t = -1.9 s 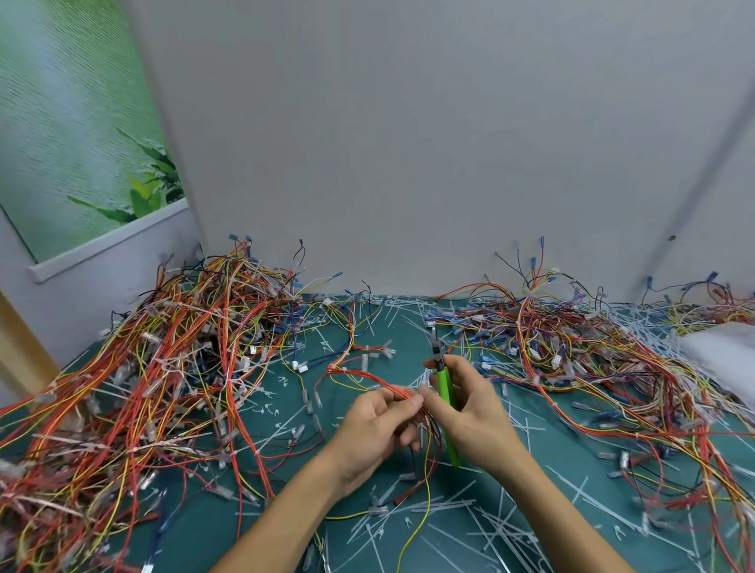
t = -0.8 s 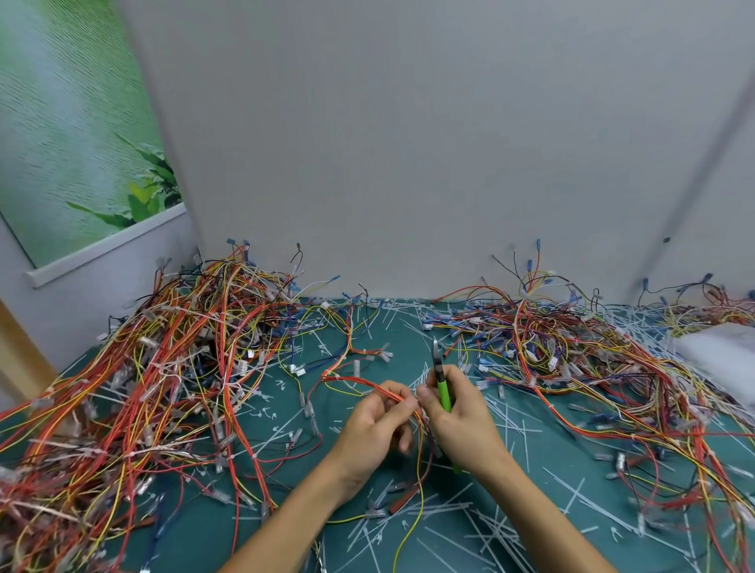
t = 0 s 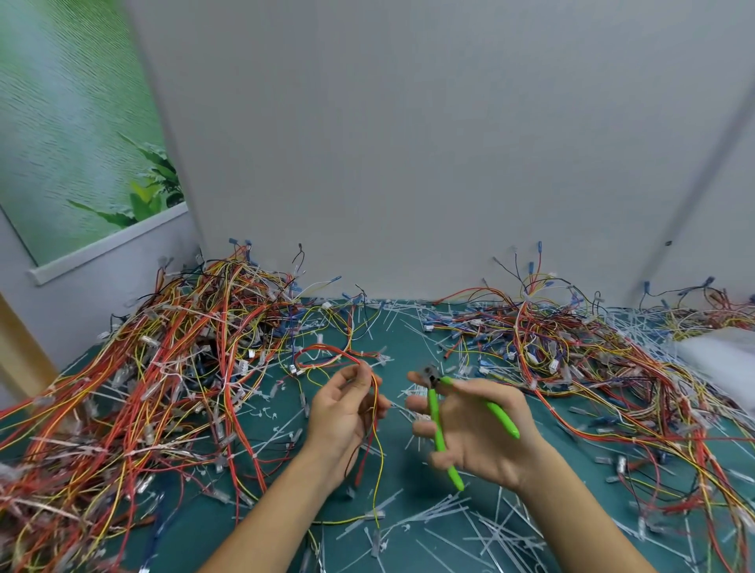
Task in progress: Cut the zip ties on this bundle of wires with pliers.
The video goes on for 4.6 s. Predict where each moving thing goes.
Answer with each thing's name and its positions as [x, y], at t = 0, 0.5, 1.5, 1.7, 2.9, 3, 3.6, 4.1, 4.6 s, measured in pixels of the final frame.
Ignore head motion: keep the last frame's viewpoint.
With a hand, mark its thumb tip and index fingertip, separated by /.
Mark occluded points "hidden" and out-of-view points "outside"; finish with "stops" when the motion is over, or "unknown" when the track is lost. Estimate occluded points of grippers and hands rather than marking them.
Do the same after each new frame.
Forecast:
green-handled cutting pliers: [457, 416] [439, 421] [442, 429] [436, 429] [435, 430] [433, 430] [426, 433] stops
red and yellow wire harness: [321, 348] [322, 345] [335, 343] [335, 343] [340, 345] stops
left hand: [371, 370]/[374, 373] [371, 367]/[390, 363] [384, 375]/[408, 372] [383, 375]/[411, 377] [392, 388]/[407, 411] [390, 387]/[405, 409] [390, 383]/[397, 401] [398, 390]/[399, 408] [399, 393]/[402, 410]
right hand: [441, 385]/[407, 377] [417, 418]/[385, 412] [420, 409]/[397, 420] [411, 420]/[398, 433] [418, 431]/[386, 425] [415, 433]/[389, 423] [401, 435]/[384, 433] [394, 427]/[390, 438] [396, 431]/[388, 440]

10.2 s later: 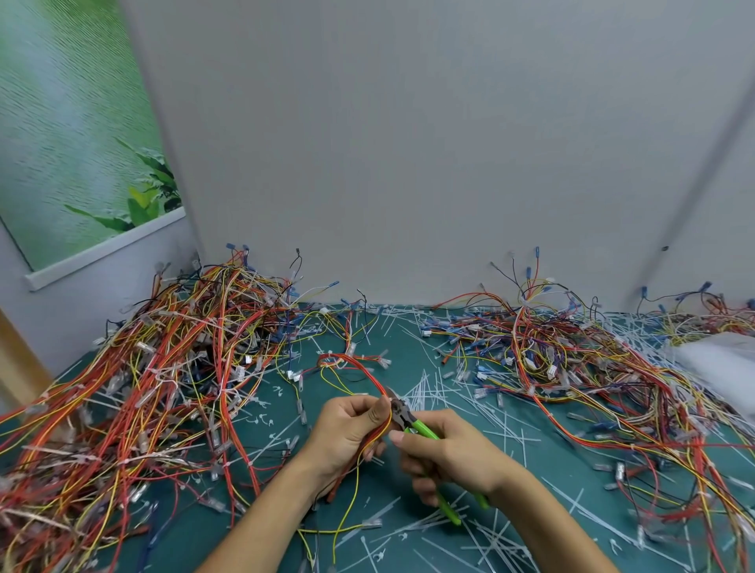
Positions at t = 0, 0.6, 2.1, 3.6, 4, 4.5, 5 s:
left hand: [400, 407]/[391, 427] [399, 406]/[392, 425] [399, 408]/[393, 422] [399, 405]/[391, 424] [397, 406]/[391, 427] [393, 415]/[389, 426] [394, 390]/[381, 403]
right hand: [386, 437]/[388, 451] [388, 442]/[384, 454] [387, 440]/[384, 449] [387, 440]/[386, 448] [389, 436]/[391, 446] [394, 448]/[386, 452] [385, 418]/[388, 434]

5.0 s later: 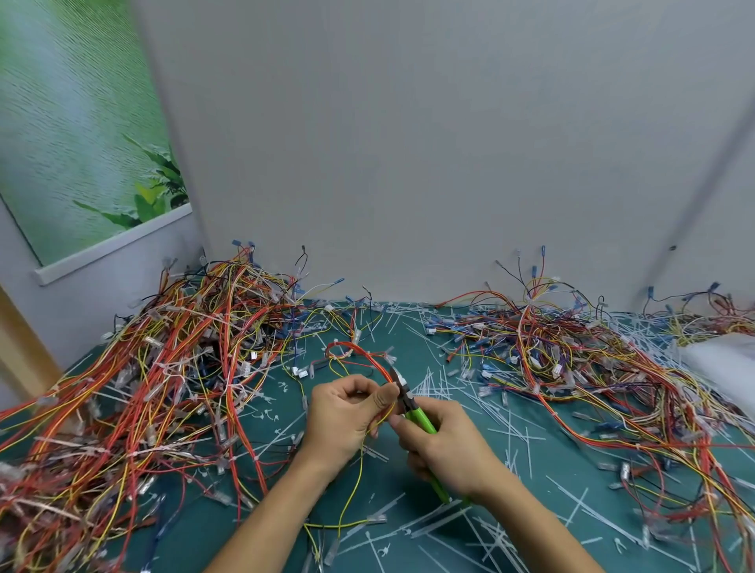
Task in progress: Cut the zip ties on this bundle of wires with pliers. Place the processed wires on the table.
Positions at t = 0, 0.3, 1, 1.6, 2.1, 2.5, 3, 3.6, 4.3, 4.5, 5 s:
green-handled cutting pliers: [426, 432] [428, 435] [437, 437] [435, 443] [436, 442] [436, 441] [485, 385] [475, 431] [467, 426] stops
red and yellow wire harness: [346, 345] [346, 342] [352, 345] [345, 342] [344, 347] [344, 348] [322, 359] [340, 340] [398, 282] [411, 288] [411, 300]
left hand: [399, 387]/[386, 399] [400, 385]/[387, 399] [399, 400]/[398, 405] [386, 392]/[388, 399] [393, 397]/[387, 408] [389, 398]/[384, 404] [355, 359]/[408, 363] [388, 333]/[412, 363] [368, 272]/[410, 297] [388, 283]/[411, 303] [376, 276]/[376, 270]
right hand: [390, 415]/[393, 430] [391, 426]/[387, 429] [397, 425]/[388, 442] [406, 445]/[381, 439] [398, 434]/[376, 440] [392, 431]/[380, 445] [458, 366]/[456, 363] [432, 409]/[443, 402] [446, 273]/[426, 282] [464, 276]/[447, 286] [465, 328]/[469, 332]

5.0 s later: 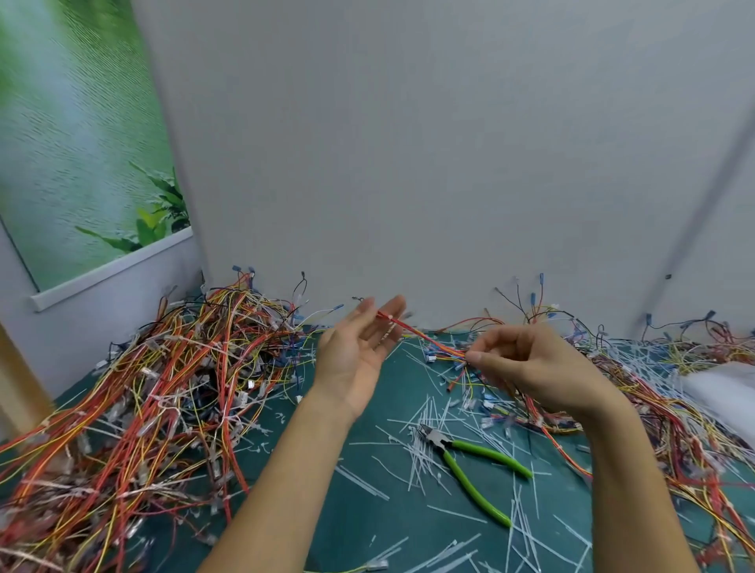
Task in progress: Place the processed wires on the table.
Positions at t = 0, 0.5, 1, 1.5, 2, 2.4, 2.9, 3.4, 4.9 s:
red and yellow wire harness: [413, 331] [447, 345] [510, 373] [459, 396] [452, 355] [451, 351] [507, 341] [514, 326] [411, 291]
left hand: [377, 306]/[378, 301] [431, 314]/[407, 311] [483, 364]/[472, 389] [399, 300]/[426, 303] [385, 301]/[383, 274] [390, 295]/[394, 264] [358, 286]/[379, 280] [357, 287]/[369, 269] [302, 281]/[297, 272]
right hand: [468, 361]/[472, 365] [469, 299]/[437, 353] [505, 307]/[470, 295] [450, 385]/[425, 372] [448, 364]/[460, 354] [433, 334]/[439, 299] [495, 302]/[487, 289] [515, 293]/[510, 280] [503, 314]/[486, 322]

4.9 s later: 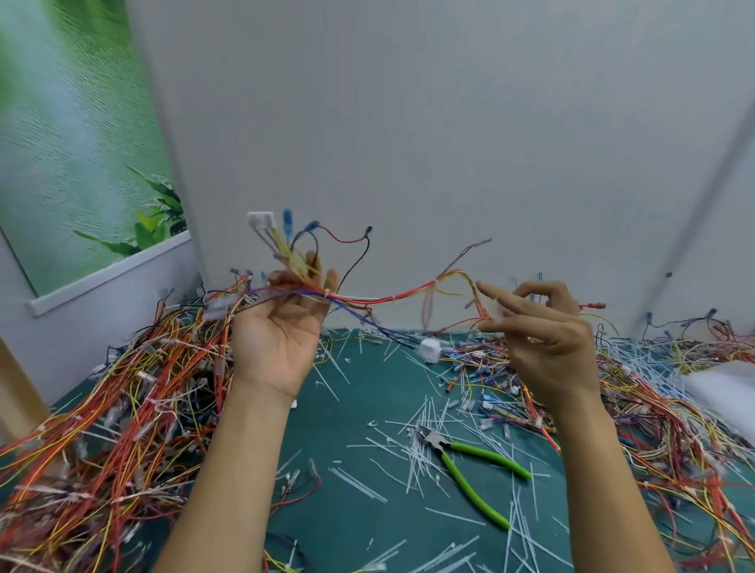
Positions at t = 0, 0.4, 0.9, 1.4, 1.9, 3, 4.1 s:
red and yellow wire harness: [407, 293] [413, 288] [416, 387] [442, 267] [435, 246] [449, 200] [485, 374]
left hand: [297, 284]/[291, 275] [264, 286]/[258, 267] [280, 291]/[285, 279] [325, 316]/[331, 339] [328, 300]/[339, 309] [389, 340]/[352, 341] [411, 375]/[414, 394]
right hand: [500, 315]/[483, 323] [539, 303]/[532, 286] [532, 324]/[492, 338] [566, 283]/[561, 250] [551, 290]/[547, 260] [485, 172]/[481, 168] [465, 377]/[475, 340]

